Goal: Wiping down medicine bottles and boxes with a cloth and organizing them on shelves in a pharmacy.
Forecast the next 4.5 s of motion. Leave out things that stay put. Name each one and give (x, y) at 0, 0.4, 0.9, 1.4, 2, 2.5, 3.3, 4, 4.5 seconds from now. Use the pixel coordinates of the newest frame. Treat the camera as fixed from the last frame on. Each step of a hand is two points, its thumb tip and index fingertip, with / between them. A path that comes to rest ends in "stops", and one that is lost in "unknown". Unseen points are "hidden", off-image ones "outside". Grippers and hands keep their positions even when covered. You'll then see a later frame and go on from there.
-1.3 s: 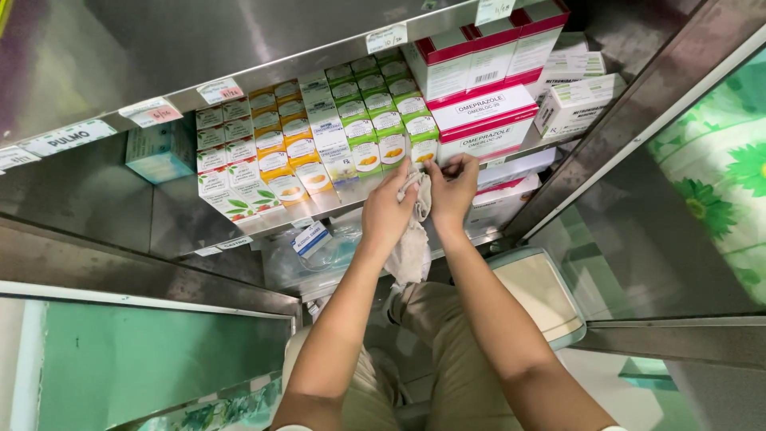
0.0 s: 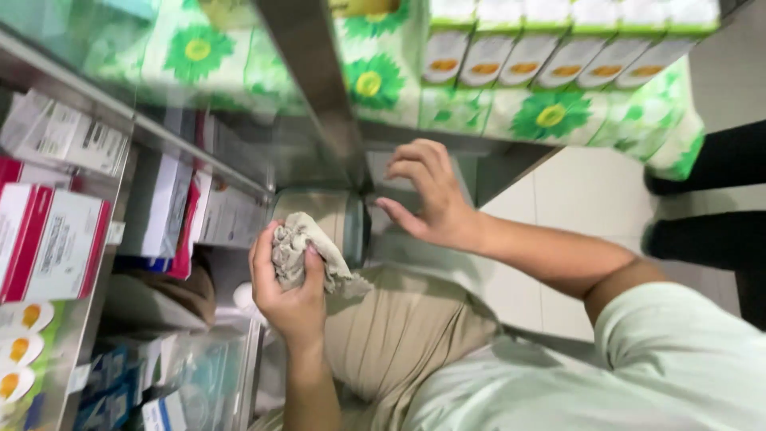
crumpled beige cloth: (309, 253) (430, 163) (542, 65) (576, 65) (618, 208) (485, 304) outside outside outside
green and white medicine box with orange fruit picture: hidden outside outside outside (649, 137) (476, 248) outside outside (395, 396)
left hand: (318, 246)/(276, 227) (431, 168)/(410, 116) (548, 53)/outside (574, 57)/outside (591, 208)/(630, 126) (539, 324)/(479, 289) outside outside outside
right hand: (375, 200)/(386, 173) (574, 49)/(611, 17) outside (631, 7)/outside (650, 172)/(632, 100) (502, 248)/(452, 209) outside (368, 418)/(323, 421) (412, 348)/(362, 335)

